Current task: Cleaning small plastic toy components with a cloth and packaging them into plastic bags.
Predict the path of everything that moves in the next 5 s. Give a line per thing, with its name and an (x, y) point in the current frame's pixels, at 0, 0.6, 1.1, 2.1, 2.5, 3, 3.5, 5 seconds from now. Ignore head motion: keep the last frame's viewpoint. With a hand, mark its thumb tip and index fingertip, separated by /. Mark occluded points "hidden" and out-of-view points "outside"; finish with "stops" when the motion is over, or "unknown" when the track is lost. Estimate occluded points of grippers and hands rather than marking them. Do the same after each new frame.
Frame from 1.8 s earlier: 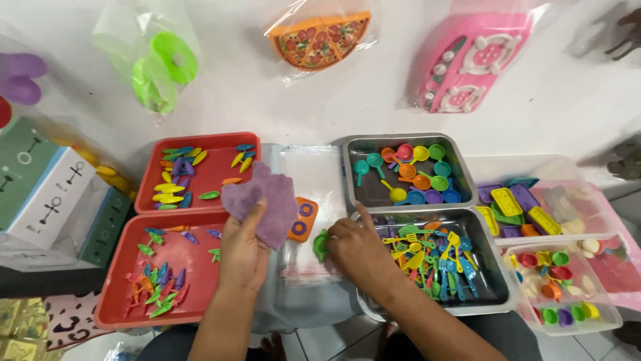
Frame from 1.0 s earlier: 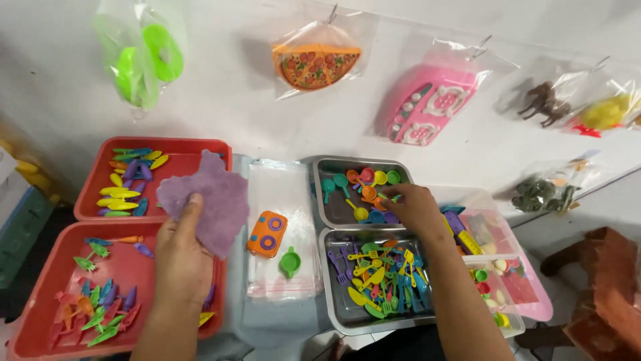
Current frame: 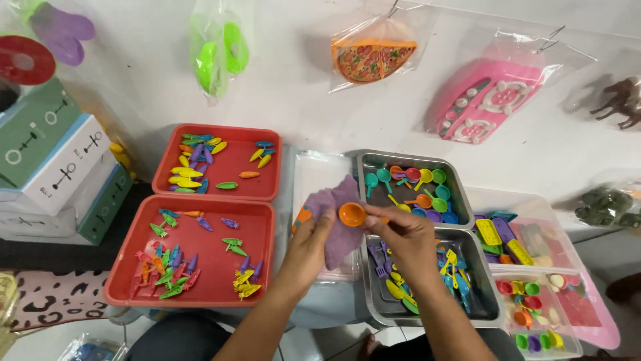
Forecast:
purple cloth: (335, 219) (340, 214) (360, 255) (340, 221) (340, 220) (364, 240) (368, 247) (349, 239)
orange toy pan: (352, 214) (348, 217) (346, 218) (343, 221) (340, 213) (379, 222) (375, 219) (363, 217)
left hand: (325, 215)/(338, 228) (345, 233)/(346, 223) (346, 255)/(355, 239) (332, 225)/(342, 233) (337, 223)/(345, 222) (365, 244)/(364, 252) (367, 243)/(364, 251) (344, 248)/(350, 233)
right hand: (369, 222)/(367, 209) (369, 236)/(364, 229) (378, 259)/(379, 259) (360, 250)/(355, 235) (360, 253)/(359, 233) (378, 235)/(374, 221) (375, 232)/(372, 210) (379, 228)/(376, 222)

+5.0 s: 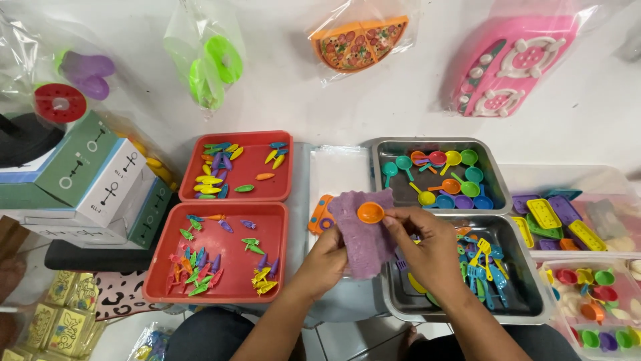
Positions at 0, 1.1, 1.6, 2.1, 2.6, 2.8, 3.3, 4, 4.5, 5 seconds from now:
purple cloth: (363, 236) (316, 200) (285, 212) (281, 197) (292, 191) (297, 193) (304, 195) (347, 223) (354, 235) (353, 246)
orange toy pan: (371, 213) (376, 210) (353, 201) (324, 186) stops
yellow toy utensil set: hidden hidden hidden hidden hidden (417, 237) (415, 237) (397, 218) (379, 250) (386, 245)
left hand: (357, 245)/(364, 230) (312, 216)/(317, 196) (276, 189)/(277, 185) (263, 187)/(273, 183) (293, 189)/(286, 179) (296, 190)/(293, 183) (305, 190)/(303, 190) (355, 220)/(353, 234) (365, 253)/(363, 251) (340, 228)/(351, 241)
right hand: (387, 224)/(383, 217) (396, 219)/(388, 210) (368, 206)/(368, 202) (432, 208)/(429, 199) (420, 246)/(422, 240) (424, 247)/(419, 233) (419, 246)/(415, 237) (402, 214)/(407, 214) (374, 236)/(373, 222) (388, 221)/(390, 213)

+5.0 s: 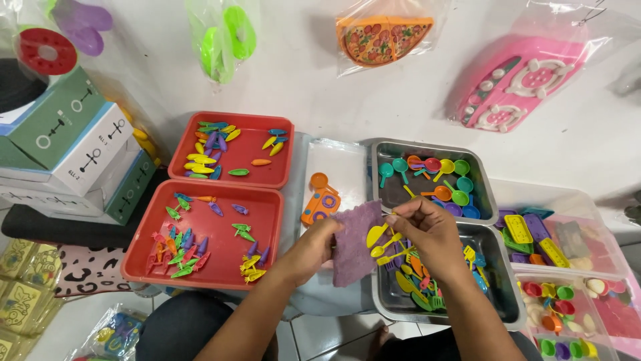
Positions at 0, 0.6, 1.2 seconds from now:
purple cloth: (356, 243) (360, 250) (357, 256)
yellow toy utensil set: (386, 245) (385, 260) (381, 259)
left hand: (345, 223)/(354, 238) (365, 245)/(370, 246) (362, 244)/(363, 245)
right hand: (390, 221)/(393, 214) (384, 227)/(390, 220) (376, 232)/(378, 219)

